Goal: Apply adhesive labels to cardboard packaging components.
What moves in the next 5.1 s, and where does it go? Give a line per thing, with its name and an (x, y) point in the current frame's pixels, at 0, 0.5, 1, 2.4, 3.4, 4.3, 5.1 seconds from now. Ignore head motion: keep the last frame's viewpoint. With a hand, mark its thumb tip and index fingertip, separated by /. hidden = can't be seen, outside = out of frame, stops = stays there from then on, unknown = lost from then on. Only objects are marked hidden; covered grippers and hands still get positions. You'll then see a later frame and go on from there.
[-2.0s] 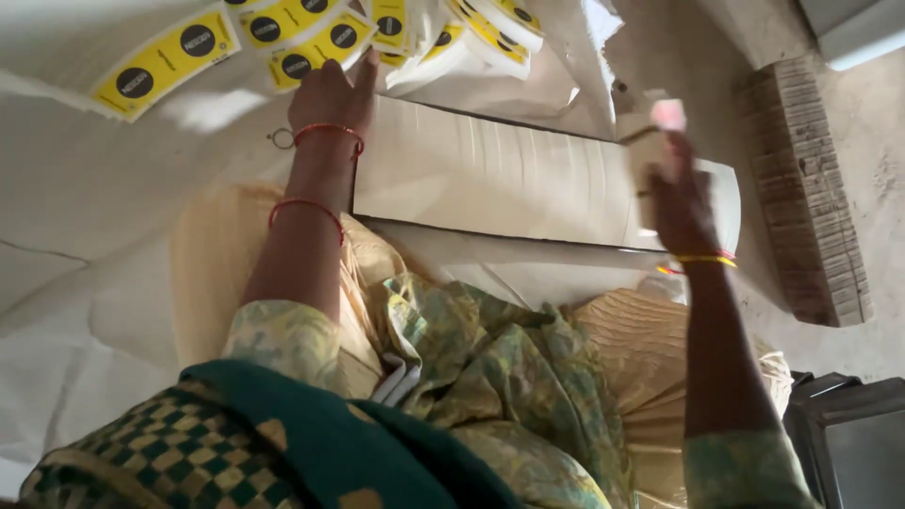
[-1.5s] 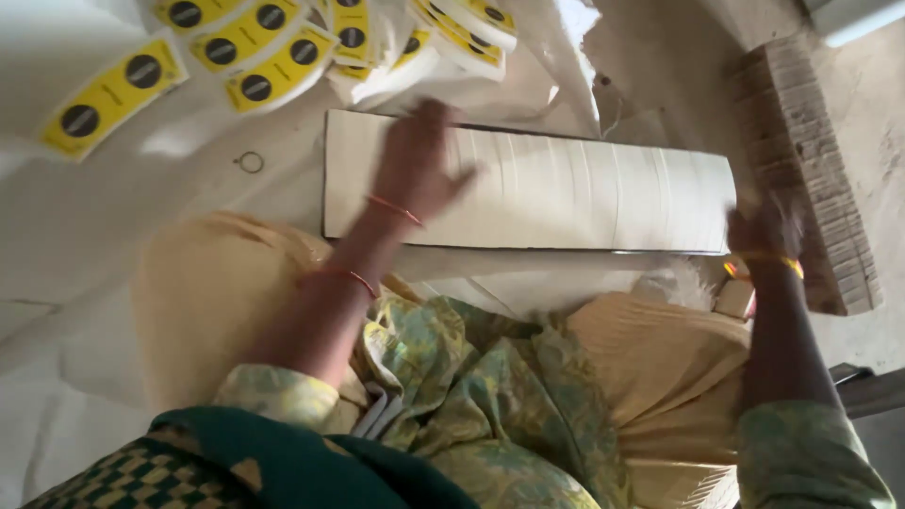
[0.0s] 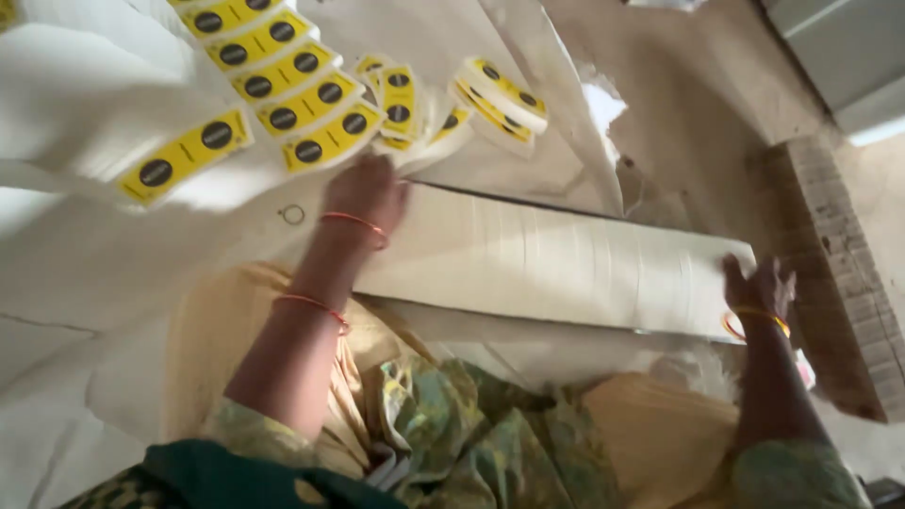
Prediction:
long row of white paper blanks: (554, 264) (545, 255) (530, 264) (513, 252) (512, 252) (525, 255) (517, 250)
small bunch of yellow labels: hidden hidden hidden hidden (589, 253) (556, 250) (603, 229)
left hand: (411, 187)/(390, 179) (384, 160)/(361, 191) (390, 168)/(367, 184) (387, 166)/(364, 170) (386, 166)/(358, 168) stops
right hand: (725, 258)/(768, 252) (742, 261)/(765, 273) (619, 194)/(622, 176) (538, 51)/(537, 32) (606, 258)/(606, 241) (527, 251)/(576, 221) (603, 247)/(632, 224)

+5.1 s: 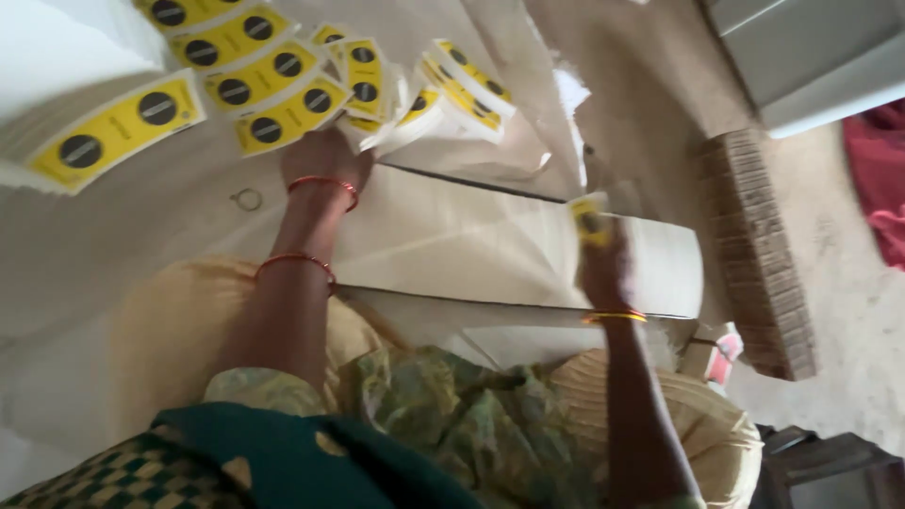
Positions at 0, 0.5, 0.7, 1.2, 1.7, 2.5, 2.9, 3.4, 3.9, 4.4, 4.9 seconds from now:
long row of white paper blanks: (516, 245) (515, 245) (513, 246) (521, 260) (505, 276) (508, 275) (501, 280) (520, 268) (513, 271) (512, 273) (497, 280)
small bunch of yellow labels: (590, 223) (581, 231) (578, 230) (722, 268) (724, 268) (722, 286) (711, 284) stops
left hand: (380, 150)/(343, 151) (382, 153)/(343, 150) (381, 155)/(343, 148) (377, 156)/(325, 155) (344, 168)/(301, 169) (328, 171)/(283, 204) (326, 162)/(313, 170) (374, 158)/(315, 195) (375, 165)/(318, 211) (368, 158)/(321, 169) (354, 163)/(332, 159)
right hand: (589, 241)/(617, 219) (600, 254)/(599, 229) (586, 253)/(593, 226) (729, 280)/(741, 259) (713, 263)/(740, 246) (722, 280)/(739, 262) (705, 277)/(719, 265) (705, 263)/(713, 258) (705, 264)/(710, 259) (705, 261)/(710, 261) (703, 260)/(707, 255)

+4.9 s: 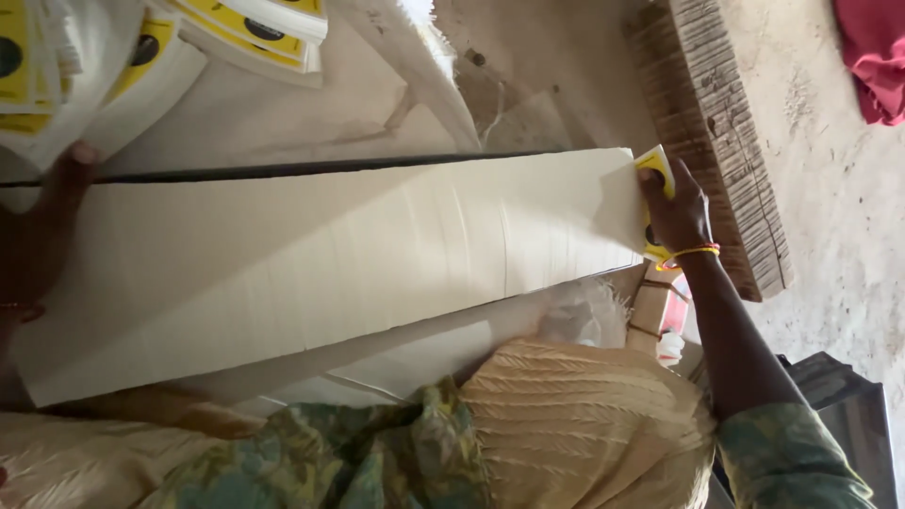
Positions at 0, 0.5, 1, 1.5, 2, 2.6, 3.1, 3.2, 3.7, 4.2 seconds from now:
long row of white paper blanks: (389, 250) (391, 253) (369, 256) (359, 258) (359, 257) (358, 256) (358, 257) (369, 257) (385, 253) (384, 257)
small bunch of yellow labels: (655, 202) (666, 201) (578, 214) (581, 214) (580, 212) (699, 183) (640, 191) (680, 182) (660, 194) (655, 200)
left hand: (87, 153)/(78, 143) (89, 163)/(52, 246) (70, 188)/(12, 222) (72, 179)/(11, 261) (74, 176)/(29, 272) (78, 183)/(36, 221) (61, 168)/(38, 261) (59, 171)/(22, 259) (86, 168)/(42, 207) (110, 168)/(72, 146)
right hand: (647, 172)/(654, 161) (655, 174)/(667, 168) (576, 206)/(609, 174) (567, 226)/(605, 202) (562, 224)/(609, 197) (685, 184)/(727, 169) (644, 201)/(668, 172) (672, 194)/(697, 165) (657, 188)/(668, 171) (648, 166)/(650, 165)

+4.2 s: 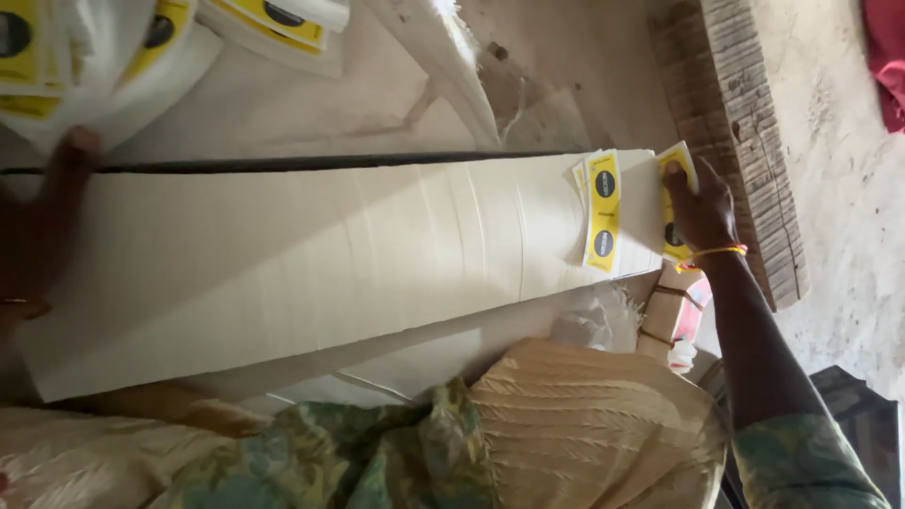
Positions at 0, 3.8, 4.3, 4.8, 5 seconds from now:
long row of white paper blanks: (389, 250) (385, 239) (379, 239) (392, 220) (382, 221)
small bunch of yellow labels: (677, 201) (651, 187) (648, 179) (647, 171) (647, 169)
right hand: (672, 165)/(674, 163) (658, 154)/(667, 159) (651, 149)/(658, 154) (647, 169)/(654, 179) (650, 169)/(656, 184)

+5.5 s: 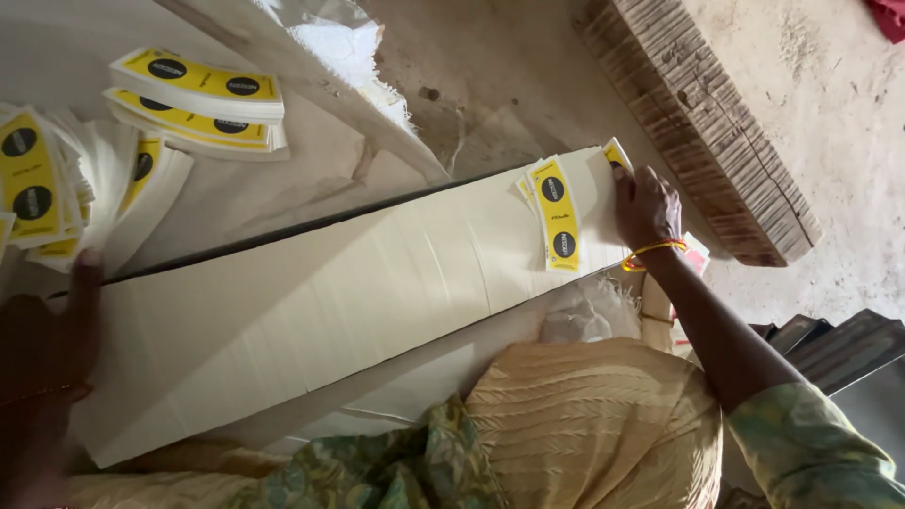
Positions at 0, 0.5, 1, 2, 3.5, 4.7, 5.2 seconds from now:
small bunch of yellow labels: (619, 170) (624, 171) (623, 167) (651, 190) (637, 202) (636, 182) (648, 205)
left hand: (87, 263)/(64, 332) (93, 254)/(68, 328) (99, 258)/(67, 329) (98, 254)/(62, 325) (613, 201)/(613, 178) (609, 194)/(600, 178) (607, 196)/(599, 178)
right hand: (619, 171)/(635, 190) (625, 172)/(638, 191) (622, 163)/(634, 178) (651, 174)/(669, 186) (630, 199)/(639, 203) (642, 176)/(648, 199) (650, 176)/(653, 195)

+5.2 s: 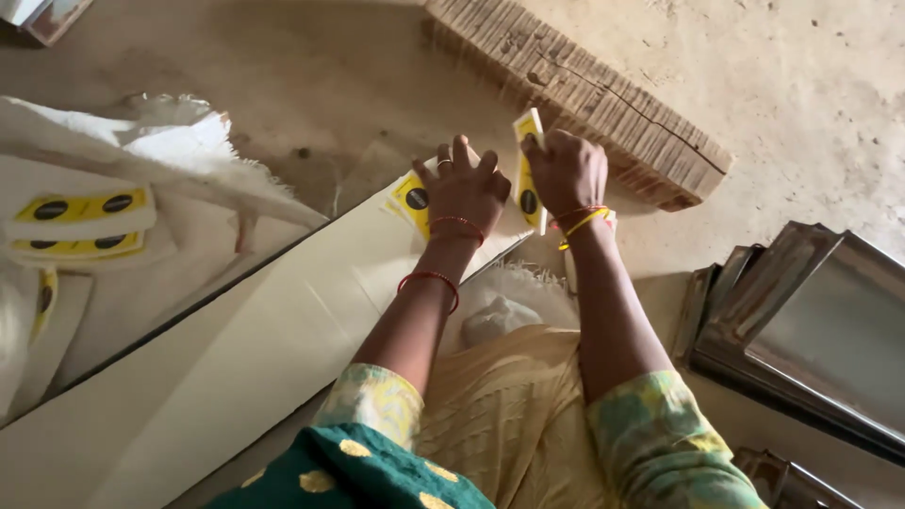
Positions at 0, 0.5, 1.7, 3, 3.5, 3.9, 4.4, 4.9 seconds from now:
long row of white paper blanks: (262, 346) (257, 343) (304, 359) stops
small bunch of yellow labels: (530, 173) (508, 147) (382, 253) (337, 278) (344, 279) stops
left hand: (492, 179)/(481, 165) (488, 178)/(478, 163) (359, 228)/(417, 209) (269, 253)/(329, 230) (291, 248)/(341, 228) (291, 252)/(338, 233) stops
right hand: (517, 144)/(532, 160) (504, 139)/(518, 154) (415, 261)/(404, 235) (360, 282)/(351, 231) (360, 298)/(356, 252) (361, 294)/(356, 251) (355, 295)/(352, 254) (362, 285)/(356, 255)

